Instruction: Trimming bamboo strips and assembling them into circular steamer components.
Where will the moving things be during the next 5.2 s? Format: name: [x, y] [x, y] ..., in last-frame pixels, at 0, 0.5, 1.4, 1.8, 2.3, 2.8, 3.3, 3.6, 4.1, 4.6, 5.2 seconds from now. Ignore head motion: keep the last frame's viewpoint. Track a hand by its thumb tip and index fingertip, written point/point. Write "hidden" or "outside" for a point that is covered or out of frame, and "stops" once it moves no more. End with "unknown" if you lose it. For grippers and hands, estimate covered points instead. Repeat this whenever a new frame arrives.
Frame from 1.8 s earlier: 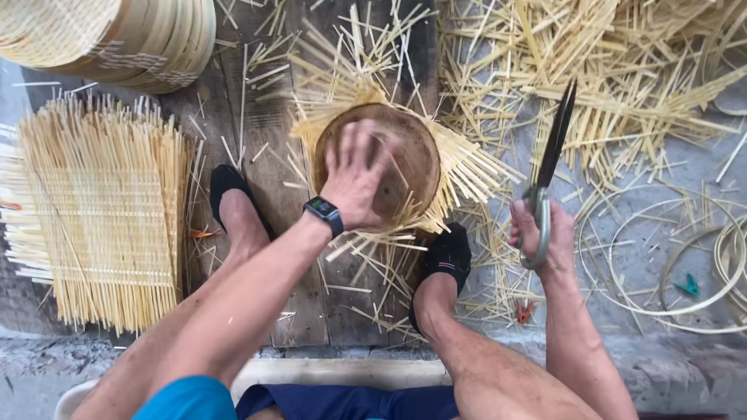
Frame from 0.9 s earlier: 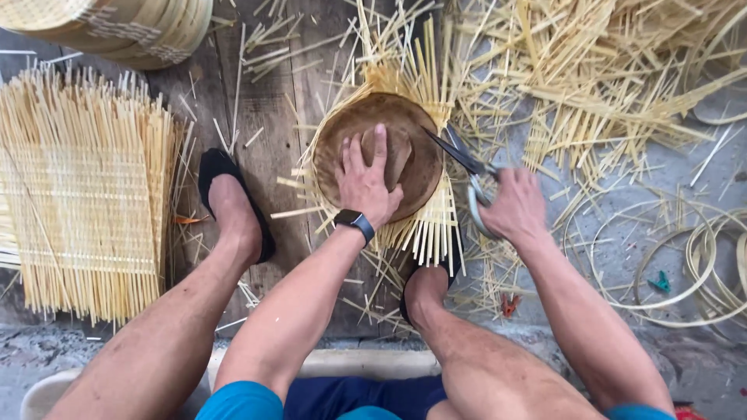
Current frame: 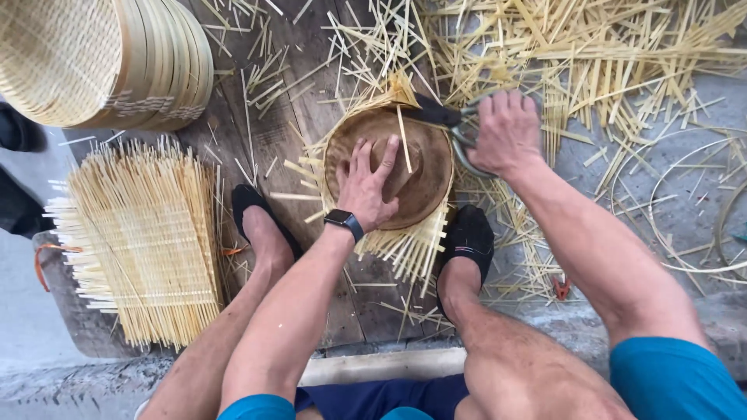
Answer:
large metal scissors: [453, 119] [467, 122] [467, 123] [454, 117] [481, 129] [484, 155] [477, 139] [465, 135] stops
left hand: [395, 202]/[393, 135] [420, 191]/[389, 138] [420, 197]/[408, 153] [406, 216]/[413, 171] [415, 185]/[360, 137] [417, 182]/[359, 141] [409, 198]/[363, 141] [409, 199]/[359, 142] [399, 211]/[379, 139] [412, 206]/[399, 143] [421, 210]/[415, 155]
right hand: [467, 136]/[496, 115] [485, 135]/[506, 110] [486, 135]/[503, 115] [474, 135]/[492, 81] [494, 167]/[515, 140] [497, 173]/[517, 176] [503, 145]/[516, 147] [480, 153]/[507, 142] [501, 135]/[521, 138] [508, 135]/[520, 136] [480, 154]/[507, 142]

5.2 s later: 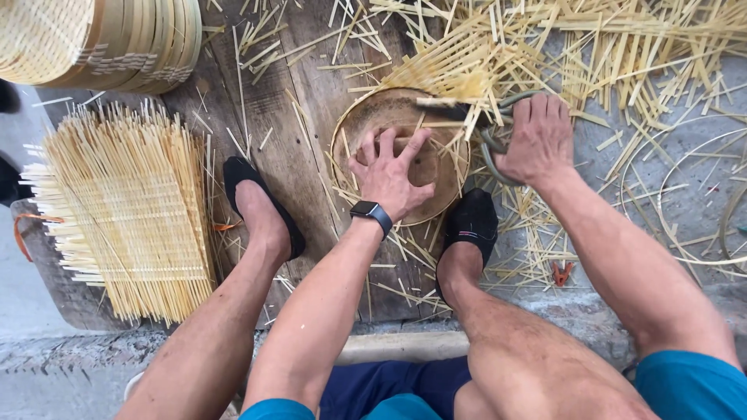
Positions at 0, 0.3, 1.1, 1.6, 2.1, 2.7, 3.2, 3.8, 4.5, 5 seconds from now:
large metal scissors: [479, 115] [481, 132] [481, 138] [473, 114] [480, 113] [482, 114] [472, 117] [460, 121] [617, 76] [606, 81]
round wooden mold: [400, 156] [397, 158] [395, 160] [399, 157] [398, 158] [393, 155] [390, 157] [389, 171] [415, 162] [415, 162]
round woven bamboo tray: [400, 157] [398, 159] [396, 162] [400, 158] [398, 159] [393, 157] [391, 158] [389, 172] [413, 158] [411, 172]
left hand: [430, 194]/[428, 135] [429, 193]/[426, 136] [429, 198]/[429, 144] [427, 198]/[429, 146] [408, 212]/[433, 162] [417, 198]/[415, 140] [410, 207]/[417, 149] [377, 220]/[416, 187] [389, 118]/[358, 95] [438, 100]/[422, 101]
right hand: [494, 138]/[524, 126] [500, 148]/[529, 147] [492, 160]/[521, 135] [497, 123]/[520, 106] [503, 125]/[522, 92] [519, 147]/[521, 136] [475, 143]/[509, 98] [492, 136]/[510, 111] [574, 131]/[615, 105] [462, 150]/[467, 142]

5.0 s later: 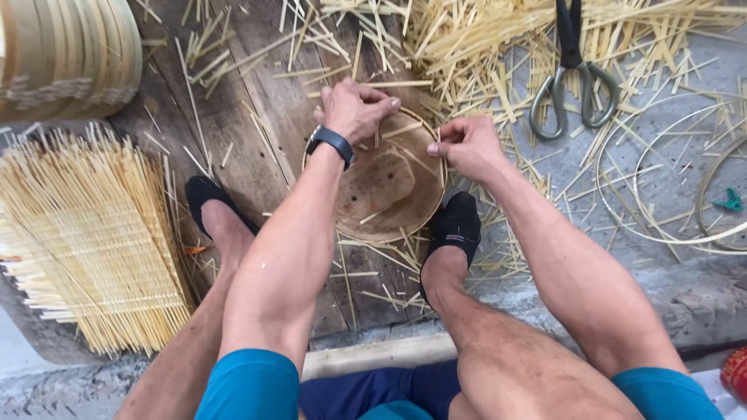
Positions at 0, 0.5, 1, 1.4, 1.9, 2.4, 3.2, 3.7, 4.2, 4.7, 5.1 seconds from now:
round wooden mold: [379, 175] [379, 175] [366, 189] [369, 165] [371, 160] [321, 192] [440, 182] [398, 163] [363, 168] [331, 173] [331, 173]
round woven bamboo tray: [379, 176] [375, 171] [375, 180] [378, 155] [381, 148] [309, 170] [271, 145] [284, 144] [335, 140] [242, 38] outside
left hand: [399, 100]/[384, 101] [294, 137]/[294, 135] [311, 176]/[301, 171] [342, 204]/[346, 197] [374, 217]/[373, 212] [301, 209]/[294, 189] [171, 174]/[222, 163] [160, 138]/[196, 132] [313, 124]/[270, 96] [230, 154]/[239, 142] outside
right hand: [431, 150]/[435, 140] [496, 128]/[485, 124] [435, 177]/[437, 176] [433, 186]/[431, 188] [435, 185]/[432, 185] [350, 226]/[372, 126] [487, 167]/[444, 145] [459, 181]/[445, 171] [430, 196]/[419, 189] [432, 197]/[426, 189] [434, 193]/[428, 186]

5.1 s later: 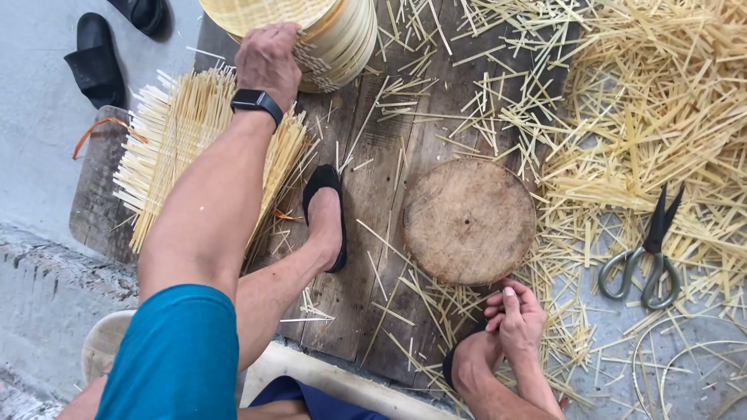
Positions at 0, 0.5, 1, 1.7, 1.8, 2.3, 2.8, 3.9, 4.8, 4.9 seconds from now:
woven bamboo mat: [198, 152] [198, 152] [222, 162] [231, 160] [229, 158] [222, 160] [158, 156] [470, 211] [492, 209] [493, 203]
left hand: [282, 36]/[293, 27] [297, 49]/[292, 23] [252, 191]/[238, 171] [244, 193]/[227, 180] [259, 205]/[233, 192] [263, 207]/[232, 196] [145, 151]/[133, 139] [443, 240]/[420, 195] [464, 252]/[467, 204] [450, 276]/[490, 232]
right hand: [508, 290]/[503, 283] [511, 293]/[507, 286] [519, 296]/[516, 289] [523, 292]/[518, 287] [522, 290]/[518, 284] [524, 291]/[519, 286] [524, 284]/[519, 278] [558, 277]/[596, 271] [516, 268]/[553, 247] [516, 263]/[557, 243]

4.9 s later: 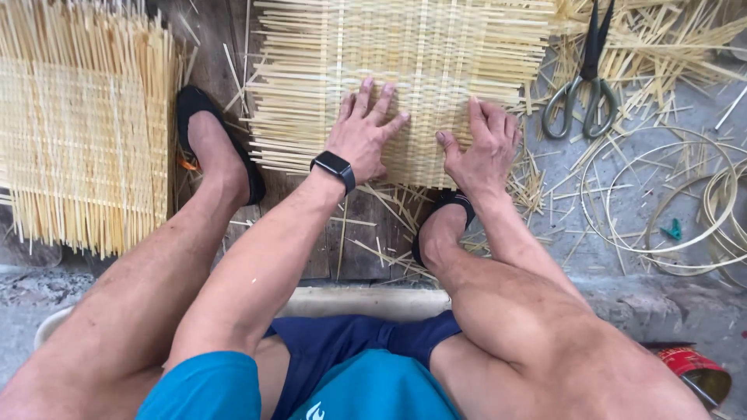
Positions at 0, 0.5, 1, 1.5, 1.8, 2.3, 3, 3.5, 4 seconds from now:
woven bamboo mat: [397, 82] [386, 69] [397, 115] stops
thin bamboo hoop: [648, 190] [673, 180] outside outside [442, 337] [428, 270] [401, 145] [397, 106] [408, 114]
left hand: [382, 179]/[406, 118] [384, 169]/[407, 104] [487, 127]/[503, 77] [452, 55]/[445, 186] [409, 88]/[443, 132] [328, 47]/[325, 92] [310, 42]/[325, 65] [324, 96]/[321, 87] [331, 102]/[327, 95]
right hand: [441, 141]/[473, 105] [579, 192]/[604, 189] [675, 179]/[699, 155] [454, 183]/[481, 178] [467, 128]/[491, 98] [605, 99]/[567, 128] [509, 112]/[508, 99] [477, 98]/[484, 72] [473, 100]/[483, 89]

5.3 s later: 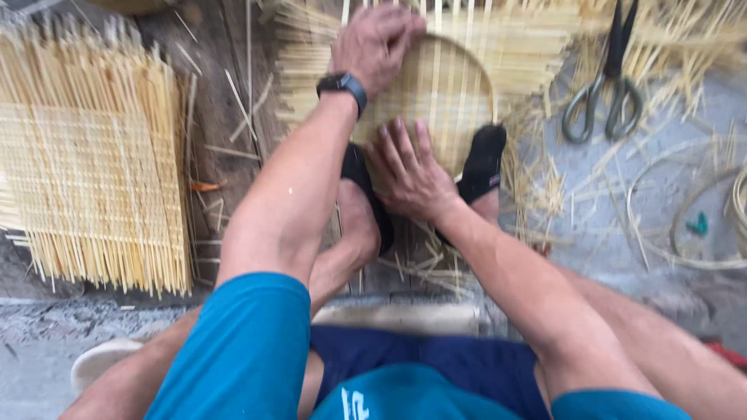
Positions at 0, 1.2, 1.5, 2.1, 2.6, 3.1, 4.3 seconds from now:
large metal scissors: [612, 75] [612, 75] [612, 75] [612, 75] [612, 75] [575, 97] [499, 131]
woven bamboo mat: [423, 93] [413, 102] [408, 88] [409, 104] [483, 28] [443, 88] [434, 90]
thin bamboo hoop: [423, 107] [409, 117] [400, 104] [401, 117] [444, 56] [412, 103] [414, 107]
left hand: [414, 28]/[415, 18] [412, 28]/[394, 45] [405, 17]/[387, 37] [351, 26]/[351, 57] [436, 70]/[423, 47] [408, 153]/[422, 61] [452, 124]/[392, 62]
right hand: [376, 191]/[370, 142] [433, 41]/[431, 43] [465, 28]/[464, 46] [464, 38]/[457, 66] [730, 76]/[724, 92] [549, 140]/[590, 125] [497, 149]/[521, 155]

